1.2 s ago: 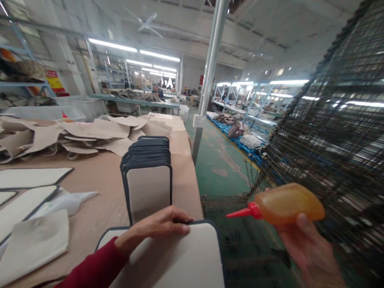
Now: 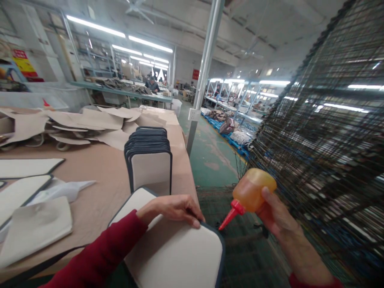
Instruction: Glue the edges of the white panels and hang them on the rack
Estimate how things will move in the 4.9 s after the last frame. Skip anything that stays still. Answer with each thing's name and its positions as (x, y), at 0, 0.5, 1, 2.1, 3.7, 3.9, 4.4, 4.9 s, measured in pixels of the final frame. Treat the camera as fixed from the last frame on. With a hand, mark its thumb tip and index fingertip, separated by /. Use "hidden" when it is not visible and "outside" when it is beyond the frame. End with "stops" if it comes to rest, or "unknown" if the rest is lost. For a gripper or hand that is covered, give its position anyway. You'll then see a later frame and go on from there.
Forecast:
glue bottle with red nozzle: (252, 190) (257, 192) (260, 191) (272, 209) (284, 220) (284, 219) (278, 214) (277, 210)
white panel with dark trim: (169, 245) (170, 252) (174, 258) (174, 256) (178, 242) (178, 239) (181, 236) (186, 233)
left hand: (204, 228)/(205, 232) (215, 235)/(214, 238) (217, 232)/(216, 234) (203, 207)/(201, 216) (197, 191)/(194, 197) (196, 189)/(193, 193) (196, 186)/(190, 190) (198, 184)/(191, 188)
right hand: (263, 187)/(253, 184) (271, 189)/(257, 181) (273, 190)/(257, 177) (282, 216)/(275, 197) (284, 224)/(290, 212) (284, 222)/(290, 214) (282, 214)/(284, 212) (281, 211)/(282, 207)

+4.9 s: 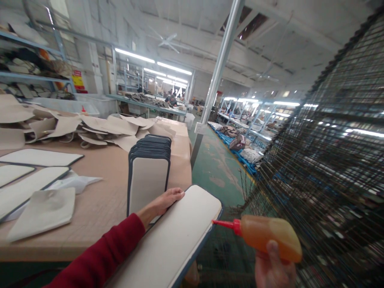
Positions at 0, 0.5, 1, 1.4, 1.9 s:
glue bottle with red nozzle: (268, 236) (265, 236) (269, 231) (270, 228) (260, 231)
right hand: (270, 237)/(275, 234) (270, 240)/(273, 232) (275, 234)/(276, 227) (273, 226)/(278, 223) (263, 233)/(265, 228)

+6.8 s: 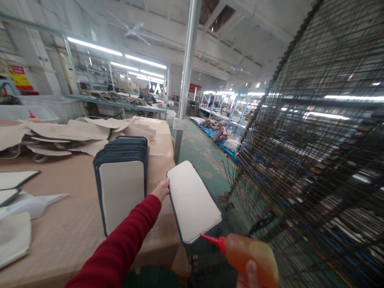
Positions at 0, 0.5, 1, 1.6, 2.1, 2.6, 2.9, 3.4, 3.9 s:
glue bottle with red nozzle: hidden hidden (232, 234) (232, 227) (259, 232) (295, 240) (300, 223) (292, 220) (297, 226)
white panel with dark trim: (192, 200) (202, 195) (206, 201) (206, 201) (198, 210) (186, 226) (179, 245) (175, 253) (177, 254)
left hand: (171, 174)/(173, 176) (180, 192)/(179, 191) (181, 206)/(179, 206) (186, 230)/(189, 219) (201, 197)/(206, 185) (194, 206)/(204, 193) (188, 217)/(200, 205) (185, 224)/(198, 215) (186, 223)/(198, 216)

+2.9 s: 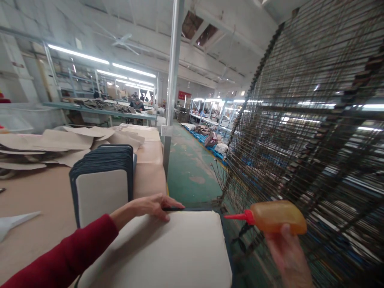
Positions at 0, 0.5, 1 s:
white panel with dark trim: (162, 254) (156, 263) (157, 264)
left hand: (171, 224)/(185, 210) (167, 231)/(181, 221) (168, 230)/(181, 221)
right hand: (284, 220)/(279, 207) (278, 221)/(275, 203) (283, 229)/(273, 206)

